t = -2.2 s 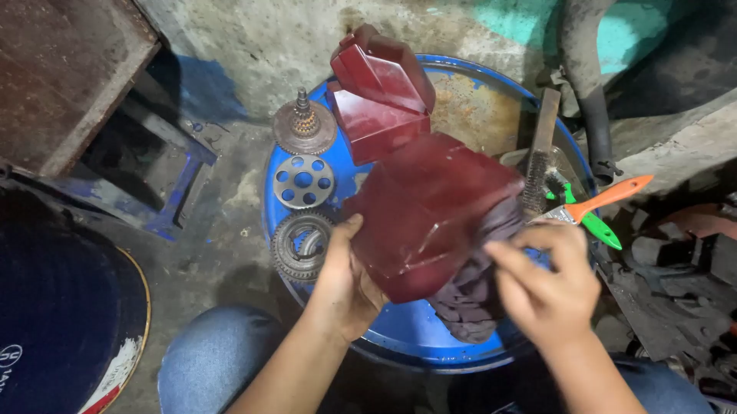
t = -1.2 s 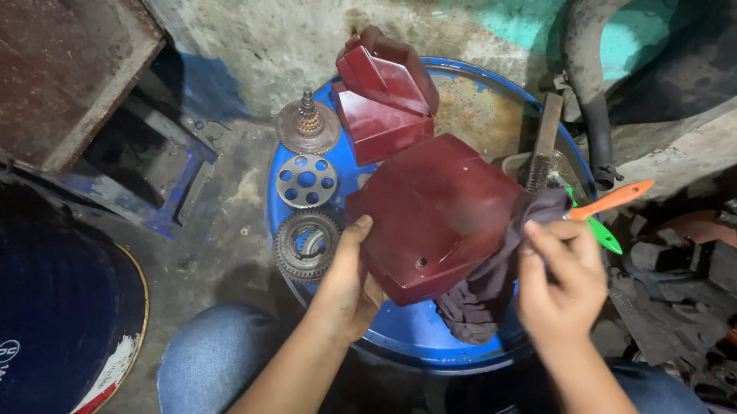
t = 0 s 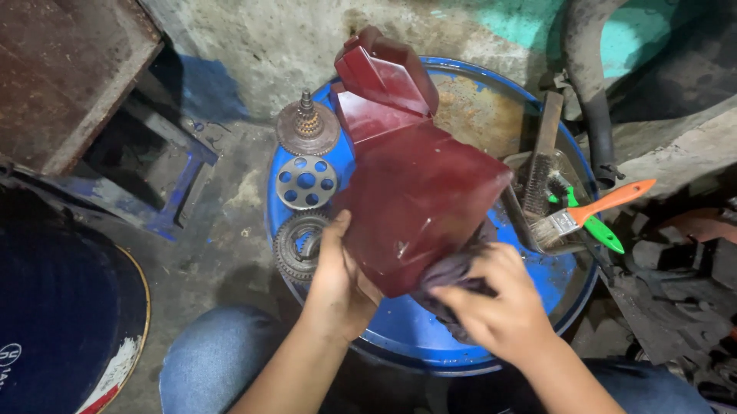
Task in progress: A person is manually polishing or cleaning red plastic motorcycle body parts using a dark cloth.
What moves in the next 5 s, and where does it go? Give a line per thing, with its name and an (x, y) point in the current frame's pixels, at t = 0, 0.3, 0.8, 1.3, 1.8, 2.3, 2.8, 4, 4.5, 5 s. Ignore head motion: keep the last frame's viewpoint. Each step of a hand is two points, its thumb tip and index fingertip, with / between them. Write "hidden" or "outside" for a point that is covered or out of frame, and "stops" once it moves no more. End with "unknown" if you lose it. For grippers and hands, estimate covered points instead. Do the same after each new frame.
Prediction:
red translucent plastic tail light cover: (417, 207) (430, 207) (413, 200) (445, 218) (403, 192) (405, 185) (403, 191) (421, 207) (364, 163) (414, 184)
dark purple cloth: (453, 282) (465, 288) (461, 257) (499, 279) (465, 252) (489, 260) (477, 263) (455, 264) (446, 269) (458, 281)
left hand: (346, 214)/(382, 198) (355, 215)/(390, 207) (347, 211)/(387, 198) (378, 224)/(394, 210) (339, 211)/(381, 189) (363, 220)/(348, 186) (410, 249)/(356, 197) (426, 269)/(379, 199) (324, 223)/(312, 184) (380, 239)/(361, 211)
right hand: (456, 295)/(433, 291) (491, 270)/(469, 264) (454, 287)/(432, 278) (551, 237)/(543, 222) (416, 307)/(393, 306) (537, 249)/(546, 230) (507, 269)/(528, 236) (460, 276)/(439, 264) (472, 250)/(459, 227) (482, 261)/(494, 226)

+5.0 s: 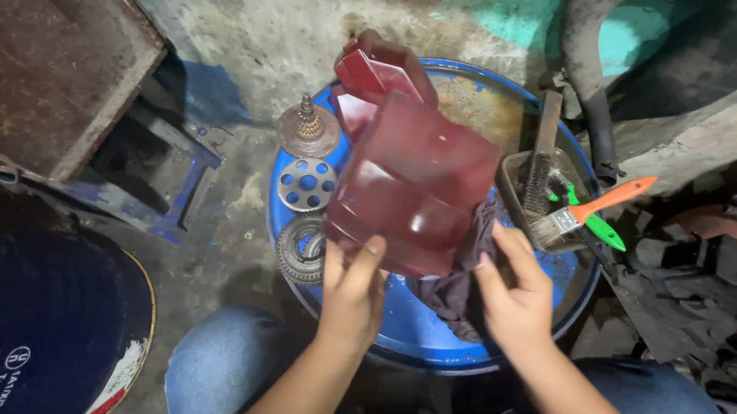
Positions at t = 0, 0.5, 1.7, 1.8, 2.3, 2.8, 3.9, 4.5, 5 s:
red translucent plastic tail light cover: (412, 186) (421, 198) (397, 265) (398, 265) (386, 259) (385, 253) (370, 246) (358, 231) (379, 240)
dark purple cloth: (458, 282) (468, 282) (486, 270) (492, 268) (459, 273) (466, 264) (458, 259) (450, 255) (457, 281)
left hand: (379, 241)/(361, 213) (361, 231)/(396, 207) (406, 289)/(380, 273) (398, 283)/(373, 275) (379, 280)/(361, 283) (387, 298)/(356, 294) (374, 263)/(354, 281) (377, 251)/(353, 272) (328, 230)/(321, 264)
right hand: (481, 261)/(493, 226) (462, 272)/(465, 251) (516, 243)/(506, 223) (527, 236)/(529, 209) (456, 296)/(453, 289) (456, 305)/(461, 295) (453, 287)/(456, 277) (434, 323)/(425, 304) (470, 259)/(467, 253)

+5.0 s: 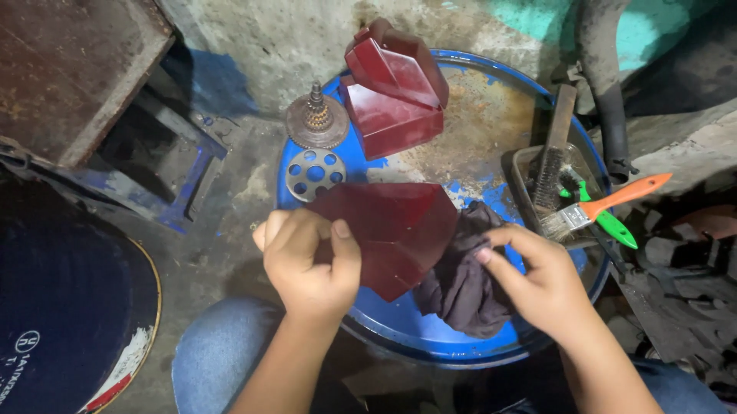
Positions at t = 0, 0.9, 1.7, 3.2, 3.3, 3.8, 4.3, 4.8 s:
red translucent plastic tail light cover: (389, 233) (393, 230) (400, 237) (396, 228) (400, 230) (405, 233) (397, 228) (405, 240)
dark purple cloth: (465, 276) (461, 272) (468, 281) (475, 271) (459, 268) (467, 256) (490, 257) (465, 262)
left hand: (338, 223)/(330, 257) (335, 213)/(333, 242) (347, 232)/(350, 260) (328, 213)/(335, 248) (340, 217)/(342, 250) (323, 214)/(334, 248) (324, 209)/(330, 245) (330, 216)/(331, 258)
right hand: (480, 254)/(476, 248) (495, 262)/(496, 252) (491, 245)/(499, 255) (525, 272)/(532, 260) (475, 320)/(473, 330) (434, 301)/(424, 299) (556, 227)/(560, 223) (454, 310)/(462, 273)

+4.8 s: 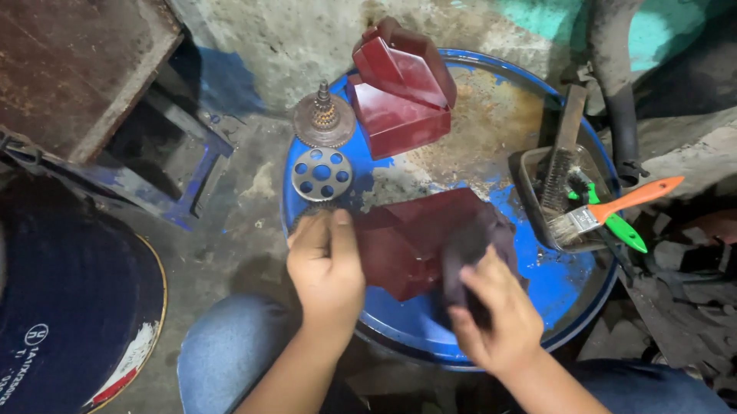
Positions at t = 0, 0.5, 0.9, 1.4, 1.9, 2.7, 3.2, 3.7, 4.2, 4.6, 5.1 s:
red translucent plastic tail light cover: (412, 239) (411, 243) (397, 241) (393, 233) (393, 249) (429, 272) (466, 212) (471, 210) (436, 187) (458, 207) (492, 246)
dark purple cloth: (472, 262) (483, 274) (481, 278) (491, 268) (477, 264) (494, 271) (498, 291) (497, 290) (513, 256) (508, 261) (476, 319)
left hand: (338, 214)/(338, 256) (338, 228)/(346, 262) (352, 246)/(346, 273) (391, 259)/(363, 281) (361, 263)/(352, 287) (446, 357)/(417, 351) (430, 271)/(348, 188) (426, 274)/(415, 204) (403, 241)/(388, 189) (431, 255)/(402, 200) (453, 301)/(446, 225)
right hand: (460, 311)/(468, 273) (512, 298)/(491, 236) (512, 261)/(485, 232) (535, 263)/(534, 247) (486, 258)/(474, 243) (482, 257)/(470, 231) (529, 226)/(542, 218) (539, 227)/(554, 227) (601, 219)/(611, 218) (584, 240)/(585, 230) (481, 280)/(484, 284)

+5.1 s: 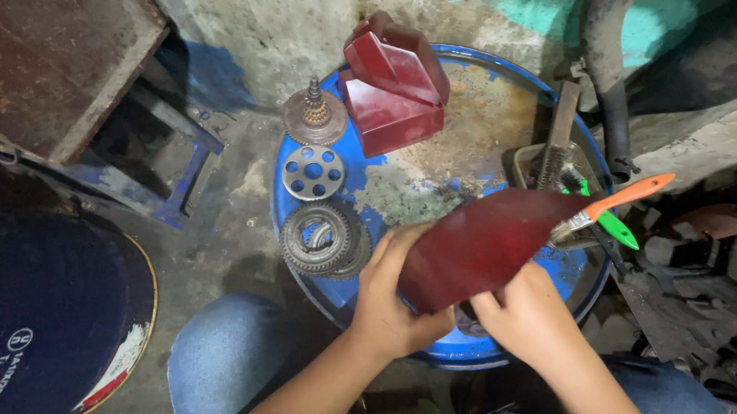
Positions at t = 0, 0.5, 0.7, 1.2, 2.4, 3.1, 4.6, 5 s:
red translucent plastic tail light cover: (484, 246) (475, 240) (474, 241) (468, 226) (474, 227) (482, 251) stops
dark purple cloth: (468, 317) (459, 308) (460, 314) (475, 269) (454, 293) (461, 313) (449, 310) (449, 315)
left hand: (444, 302)/(437, 224) (430, 290)/(421, 223) (426, 295)/(422, 223) (425, 275)/(414, 218) (439, 276)/(420, 218) (441, 299)/(436, 228) (437, 290)/(427, 232) (438, 300)/(425, 234)
right hand: (473, 279)/(476, 282) (464, 285)/(465, 264) (462, 281)/(470, 257) (444, 306)/(449, 275) (456, 280)/(464, 248) (468, 276)/(488, 299) (463, 284)/(491, 309) (469, 286)/(493, 303)

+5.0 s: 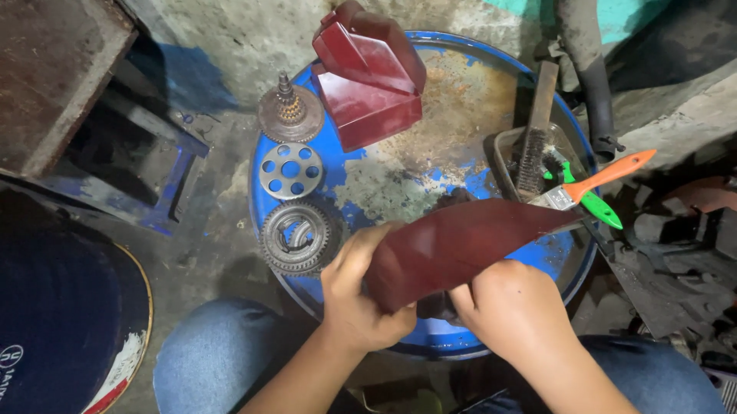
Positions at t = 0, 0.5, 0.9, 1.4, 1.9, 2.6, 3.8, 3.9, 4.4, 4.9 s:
red translucent plastic tail light cover: (458, 244) (457, 248) (465, 259) (460, 254) (454, 255) (463, 255) (455, 259) (452, 255) (443, 233) (440, 230)
dark purple cloth: (435, 306) (436, 311) (457, 205) (439, 314) (449, 315) (452, 203) (456, 204) (455, 201) (432, 278) (436, 269)
left hand: (412, 294)/(398, 227) (406, 298)/(395, 230) (414, 311)/(402, 235) (406, 308)/(396, 236) (401, 317)/(391, 234) (412, 301)/(397, 231) (402, 297)/(389, 232) (399, 291)/(388, 230) (391, 269)/(379, 220) (390, 258)/(380, 218)
right hand: (454, 276)/(479, 292) (457, 276)/(479, 290) (449, 291)/(446, 271) (461, 277)/(465, 272) (463, 281)/(460, 287) (444, 285)/(447, 288) (431, 306)/(440, 305) (435, 306)/(446, 306) (421, 300)/(458, 248) (428, 292)/(457, 235)

